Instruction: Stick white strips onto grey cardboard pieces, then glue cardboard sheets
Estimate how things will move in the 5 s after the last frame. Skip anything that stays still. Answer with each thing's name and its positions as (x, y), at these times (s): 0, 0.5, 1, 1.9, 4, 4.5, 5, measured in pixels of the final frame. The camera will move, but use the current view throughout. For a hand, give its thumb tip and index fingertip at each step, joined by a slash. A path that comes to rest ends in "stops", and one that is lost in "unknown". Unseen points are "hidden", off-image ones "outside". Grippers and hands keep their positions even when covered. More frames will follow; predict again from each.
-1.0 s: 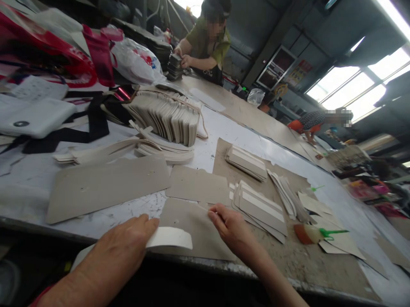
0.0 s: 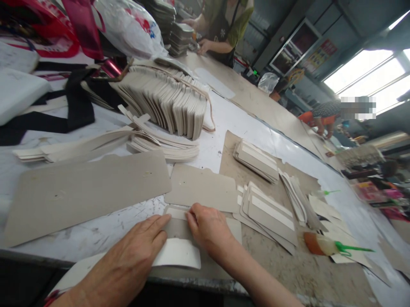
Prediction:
white strip: (184, 213) (183, 215) (182, 214) (181, 214) (198, 216) (197, 217) (202, 218)
left hand: (145, 242)/(167, 235) (145, 243)/(166, 234) (149, 242)/(169, 233) (153, 242)/(171, 232) unknown
right hand: (189, 213)/(190, 219) (188, 213)/(189, 217) (187, 212)/(188, 217) (189, 214)/(186, 216) (236, 225)/(237, 222) (239, 225)/(243, 222) (249, 248)/(234, 228)

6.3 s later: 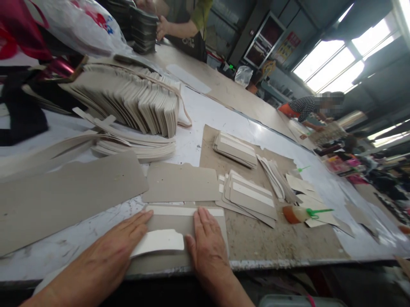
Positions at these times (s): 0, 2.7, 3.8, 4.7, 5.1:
bundle of white strips: (144, 245) (129, 272) outside (134, 287) (136, 286)
white strip: hidden hidden outside (176, 233) (170, 235)
left hand: (129, 241)/(154, 224) (165, 267)/(153, 278) outside (124, 272)/(150, 262) (120, 275)/(149, 261)
right hand: (195, 231)/(197, 211) (188, 254)/(175, 255) (165, 266)/(158, 277) (160, 226)/(162, 224) (160, 226)/(164, 223)

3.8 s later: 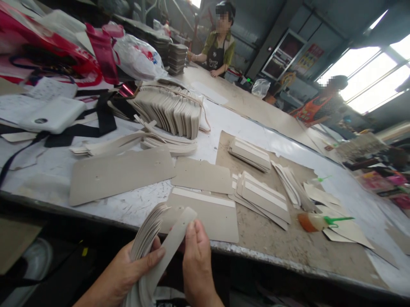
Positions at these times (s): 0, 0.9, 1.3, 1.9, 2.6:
bundle of white strips: (142, 252) (164, 241) (166, 240) stops
white strip: (168, 250) (194, 212) (190, 212) stops
left hand: (167, 245)/(161, 253) (158, 230)/(175, 227) (156, 230)/(174, 226) (156, 228)/(174, 225) (163, 229)/(174, 224)
right hand: (190, 222)/(183, 233) (183, 204)/(184, 204) (183, 204)/(186, 204) (186, 207)/(189, 207) (184, 206)/(188, 207)

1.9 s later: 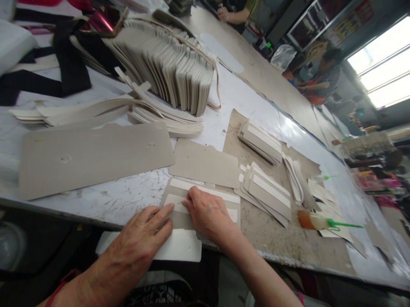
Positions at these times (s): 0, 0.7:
left hand: (148, 231)/(171, 225) (157, 230)/(170, 223)

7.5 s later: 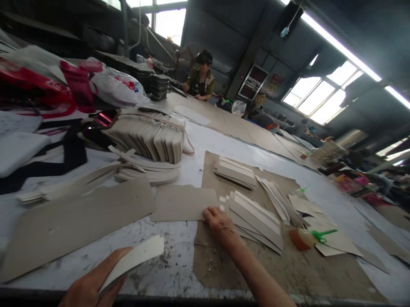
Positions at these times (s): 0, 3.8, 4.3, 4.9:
bundle of white strips: hidden hidden outside (150, 266)
grey cardboard piece: (184, 203) (192, 254) stops
white strip: hidden (235, 272) outside (185, 233)
right hand: (206, 220)/(203, 215) (245, 279)/(214, 271) outside (185, 230)/(186, 237)

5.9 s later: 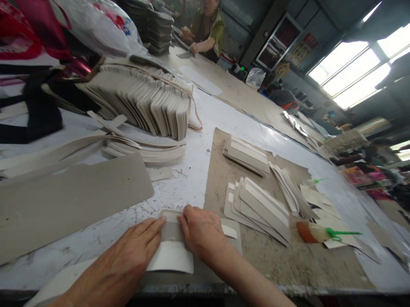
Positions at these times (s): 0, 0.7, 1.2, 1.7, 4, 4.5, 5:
bundle of white strips: (152, 258) (154, 258) (156, 256) (160, 252) hidden hidden hidden
white strip: (183, 219) (197, 222) (198, 223) (198, 220) (194, 220) (198, 220) (201, 221)
left hand: (144, 249)/(167, 233) (145, 249)/(166, 234) (147, 246)/(163, 234) (147, 241)/(162, 237) unknown
right hand: (182, 217)/(184, 220) (181, 217)/(182, 220) (182, 217)/(181, 220) (202, 213)/(207, 219) (230, 224)/(232, 224) (250, 225)/(249, 225) (247, 247)/(240, 228)

